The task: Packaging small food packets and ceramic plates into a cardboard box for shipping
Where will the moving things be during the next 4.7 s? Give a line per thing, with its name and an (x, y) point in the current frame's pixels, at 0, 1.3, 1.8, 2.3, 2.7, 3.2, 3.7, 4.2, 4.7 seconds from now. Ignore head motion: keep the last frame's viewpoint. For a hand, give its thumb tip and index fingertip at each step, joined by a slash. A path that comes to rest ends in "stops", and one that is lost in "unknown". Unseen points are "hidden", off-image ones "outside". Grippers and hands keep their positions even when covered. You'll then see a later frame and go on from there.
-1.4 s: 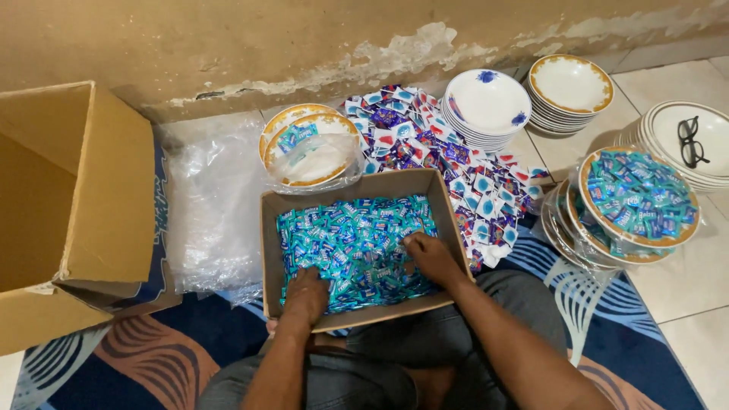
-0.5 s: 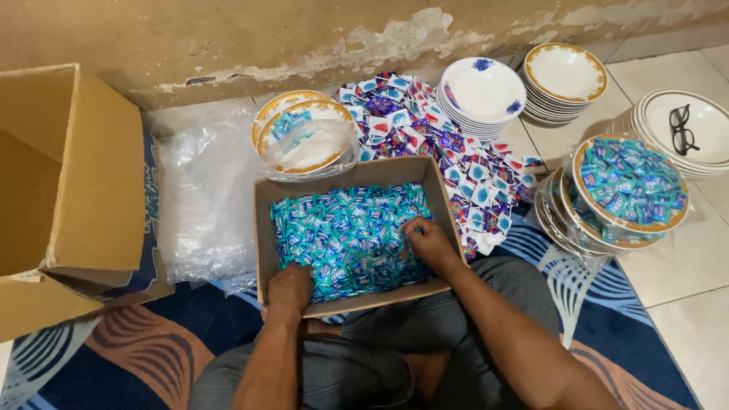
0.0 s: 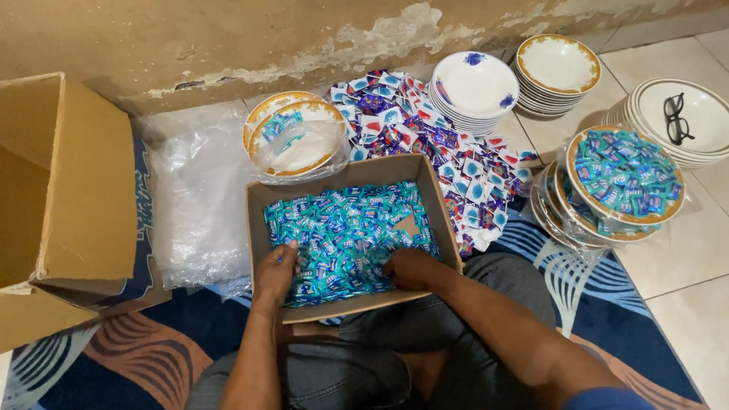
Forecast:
handful of teal candy packets: (297, 261) (314, 258) (308, 252) (289, 172) (287, 150) stops
handful of teal candy packets: hidden hidden (405, 227) (326, 163) (301, 143) stops
left hand: (294, 242)/(301, 257) (305, 258)/(315, 233) (280, 235)/(304, 224) (247, 138)/(265, 148) (260, 167)/(280, 159) (310, 276)/(312, 275) (314, 261)/(300, 264) (324, 281)/(312, 268) (305, 261)/(308, 245)
right hand: (394, 279)/(386, 278) (397, 256)/(394, 254) (415, 201)/(384, 209) (350, 131)/(318, 142) (369, 137)/(340, 143) (395, 230)/(392, 229) (395, 279)/(395, 277) (390, 246)/(397, 231) (402, 260)/(393, 258)

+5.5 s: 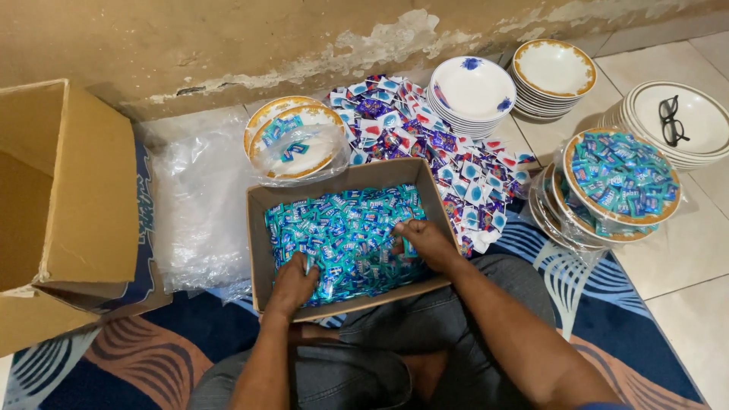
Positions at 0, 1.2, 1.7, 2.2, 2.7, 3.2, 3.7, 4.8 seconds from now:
handful of teal candy packets: (308, 264) (299, 249) (282, 159) hidden hidden hidden hidden hidden
handful of teal candy packets: (407, 244) (381, 233) (316, 161) hidden hidden hidden hidden hidden
left hand: (317, 268)/(307, 272) (273, 232)/(288, 231) (245, 108)/(261, 120) (316, 235)/(313, 222) (331, 266)/(320, 273) (278, 247)/(277, 244) (313, 284)/(322, 284) (298, 244)/(291, 253)
right hand: (393, 223)/(407, 237) (403, 201)/(389, 224) (346, 117)/(329, 146) (395, 194)/(383, 196) (387, 251)/(384, 243) (386, 277)/(388, 272) (396, 233)/(390, 231) (392, 230)/(395, 229)

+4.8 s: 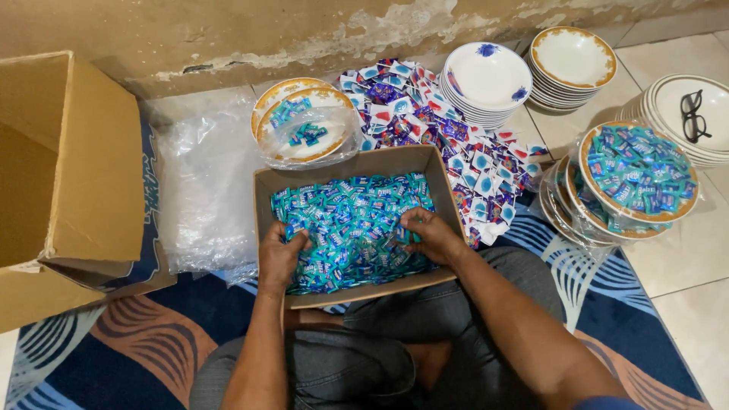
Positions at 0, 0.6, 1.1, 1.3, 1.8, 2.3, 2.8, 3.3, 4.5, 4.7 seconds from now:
handful of teal candy packets: (292, 236) (278, 239) (302, 252) (311, 257) (312, 248) (300, 138) hidden hidden hidden hidden
handful of teal candy packets: (408, 233) (410, 232) (412, 232) (406, 232) (388, 240) (327, 138) hidden hidden hidden hidden
left hand: (305, 230)/(298, 239) (274, 233)/(267, 222) (317, 272)/(322, 268) (319, 253)/(316, 258) (300, 230)/(304, 238) (272, 92)/(282, 118) (311, 246)/(306, 222) (319, 246)/(315, 249) (311, 276)/(318, 281) (315, 278)/(320, 280)
right hand: (401, 220)/(404, 218) (400, 268)/(403, 269) (396, 225)/(401, 227) (398, 229)/(393, 207) (406, 201)/(379, 222) (367, 90)/(345, 119) (398, 202)/(394, 204) (396, 240)/(397, 232) (406, 220)/(400, 217) (406, 220)/(398, 220)

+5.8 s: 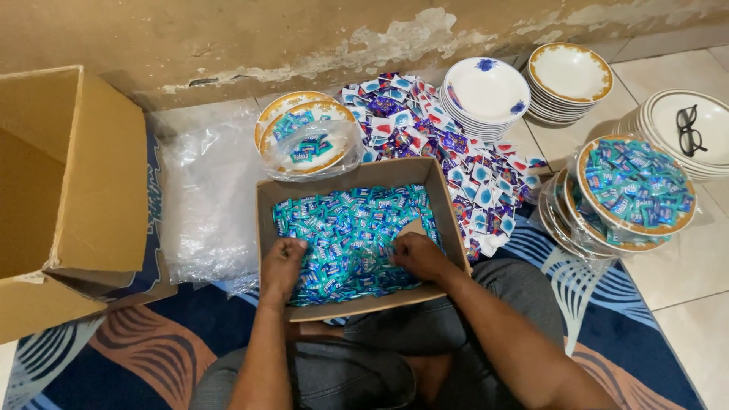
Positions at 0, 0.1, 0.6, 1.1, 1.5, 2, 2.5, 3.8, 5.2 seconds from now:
handful of teal candy packets: hidden (317, 259) (311, 260) (304, 261) (309, 264) (312, 273) (300, 161) hidden hidden
handful of teal candy packets: hidden (411, 240) (418, 238) (414, 243) (410, 247) (405, 253) (326, 157) hidden hidden
handful of teal candy packets: hidden hidden hidden hidden hidden hidden hidden (295, 262) (303, 248)
left hand: (308, 243)/(304, 243) (316, 255)/(318, 251) (334, 279)/(332, 270) (299, 241)/(299, 233) (292, 245)/(300, 240) (295, 257)/(302, 259) (270, 120)/(277, 137) (286, 246)/(288, 242) (311, 257)/(310, 234)
right hand: (392, 257)/(400, 259) (391, 248)/(407, 255) (409, 216)/(413, 224) (404, 256)/(402, 260) (398, 261)/(395, 262) (390, 238)/(393, 251) (357, 124)/(331, 138) (402, 273)/(397, 265) (394, 280)/(405, 279)

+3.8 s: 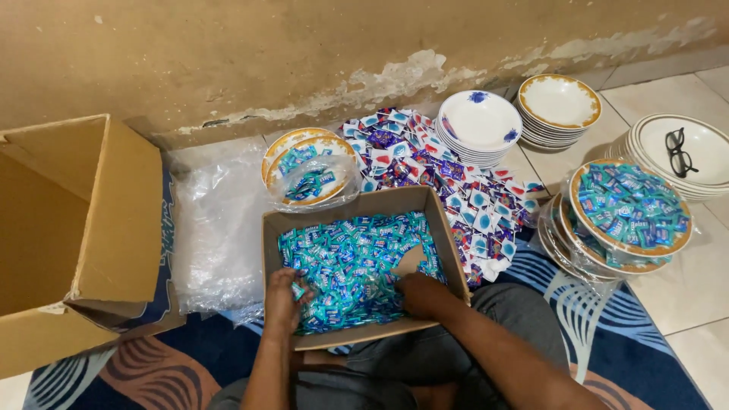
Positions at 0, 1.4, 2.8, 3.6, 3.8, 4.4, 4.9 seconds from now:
handful of teal candy packets: (298, 289) (307, 276) (306, 279) (310, 280) (314, 280) (304, 185) hidden
handful of teal candy packets: hidden hidden hidden (406, 252) (391, 269) (325, 186) hidden
left hand: (290, 274)/(292, 270) (314, 285)/(313, 262) (286, 261)/(301, 264) (289, 259)/(307, 262) (295, 259)/(306, 269) (281, 158)/(297, 161) (321, 309)/(319, 279)
right hand: (404, 299)/(399, 291) (396, 306)/(407, 305) (401, 303)/(396, 294) (425, 228)/(396, 236) (401, 242)/(381, 253) (357, 146)/(344, 170) (396, 251)/(391, 256)

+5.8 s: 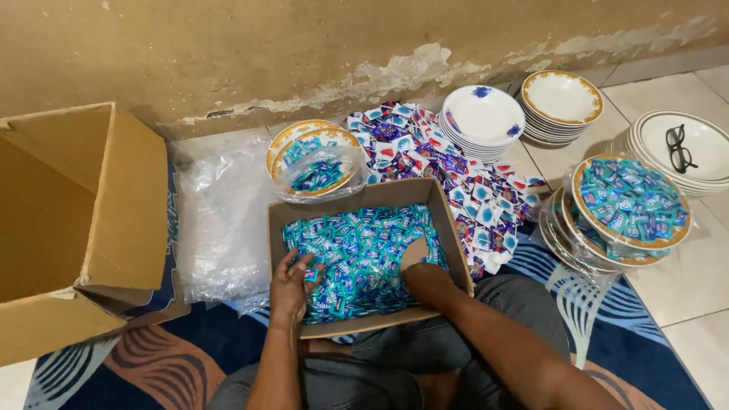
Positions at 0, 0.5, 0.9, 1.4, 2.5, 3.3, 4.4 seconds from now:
handful of teal candy packets: (309, 272) (318, 275) (326, 277) (322, 279) hidden (317, 285) (316, 244)
handful of teal candy packets: hidden hidden (407, 249) (412, 253) hidden (413, 253) (376, 238)
left hand: (301, 267)/(294, 251) (335, 311)/(346, 301) (332, 273)/(332, 283) (318, 267)/(319, 265) (331, 304)/(339, 305) (309, 258)/(326, 260) (296, 217)/(307, 224)
right hand: (410, 281)/(412, 285) (409, 244)/(412, 249) (413, 243)/(408, 239) (404, 245)/(407, 241) (396, 257)/(412, 266) (433, 220)/(400, 235) (385, 204)/(364, 222)

